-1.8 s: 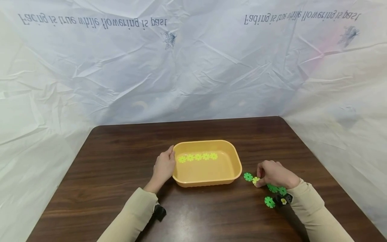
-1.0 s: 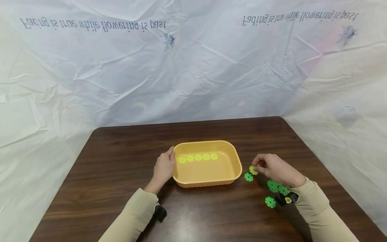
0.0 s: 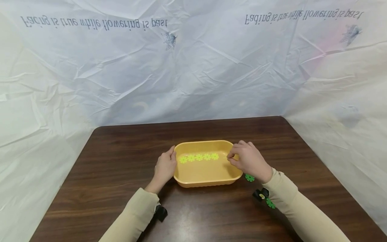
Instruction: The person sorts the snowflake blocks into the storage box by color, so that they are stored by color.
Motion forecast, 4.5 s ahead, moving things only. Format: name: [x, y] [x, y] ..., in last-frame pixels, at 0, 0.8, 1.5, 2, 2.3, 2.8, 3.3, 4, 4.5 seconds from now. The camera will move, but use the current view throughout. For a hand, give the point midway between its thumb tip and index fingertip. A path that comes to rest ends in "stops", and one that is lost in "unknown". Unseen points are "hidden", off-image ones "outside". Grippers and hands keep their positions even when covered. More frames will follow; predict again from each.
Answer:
green snowflake block: [250, 177] [250, 177] [250, 177] [250, 177] [250, 177] [250, 177] [247, 172] [246, 171] [246, 164]
right hand: [230, 162] [225, 163] [223, 161] [236, 145] [248, 152] [251, 176] [250, 176] [249, 173] [250, 165]

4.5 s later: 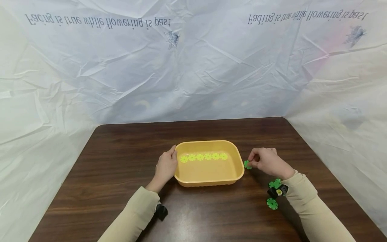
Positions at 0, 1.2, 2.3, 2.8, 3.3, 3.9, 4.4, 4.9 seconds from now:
green snowflake block: [247, 165] [213, 157] [191, 168] [187, 167] stops
right hand: [251, 165] [214, 158] [193, 171] [189, 169] [188, 169] [196, 165] [232, 154] [272, 162]

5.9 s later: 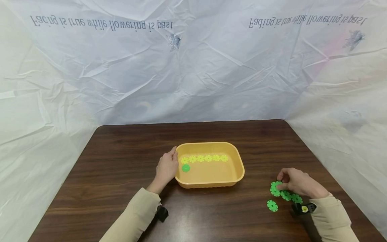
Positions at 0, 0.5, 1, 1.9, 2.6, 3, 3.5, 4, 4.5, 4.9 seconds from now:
green snowflake block: [275, 186] [276, 184] [276, 183] [276, 183] [274, 179] [266, 166] [245, 158] [226, 157] [208, 160] [200, 164]
right hand: [280, 187] [282, 187] [281, 186] [279, 185] [278, 180] [268, 166] [248, 157] [229, 157] [210, 163] [201, 166]

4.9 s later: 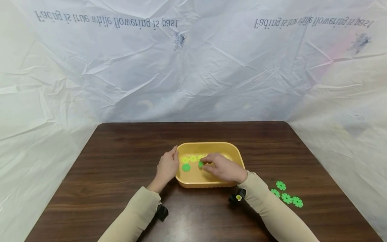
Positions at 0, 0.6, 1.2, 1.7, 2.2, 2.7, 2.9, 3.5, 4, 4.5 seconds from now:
green snowflake block: [201, 164] [198, 167] [195, 167] stops
right hand: [202, 166] [200, 171] [197, 170] [196, 171] [196, 170] [207, 163] [214, 161] [251, 157] [267, 171] [281, 180]

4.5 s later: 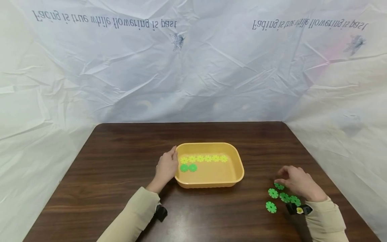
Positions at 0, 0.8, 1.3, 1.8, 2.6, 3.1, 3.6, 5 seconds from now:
green snowflake block: [279, 185] [279, 184] [277, 185] [272, 176] [254, 158] [241, 156] [227, 158] [201, 166]
right hand: [279, 180] [279, 186] [281, 186] [273, 176] [258, 156] [244, 154] [227, 156] [202, 170]

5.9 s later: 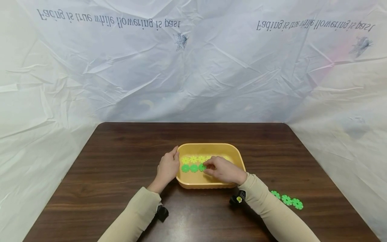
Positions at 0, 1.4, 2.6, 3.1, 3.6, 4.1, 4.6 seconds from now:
right hand: [204, 171] [211, 164] [274, 181] [280, 197] [283, 199] [285, 199] [286, 200]

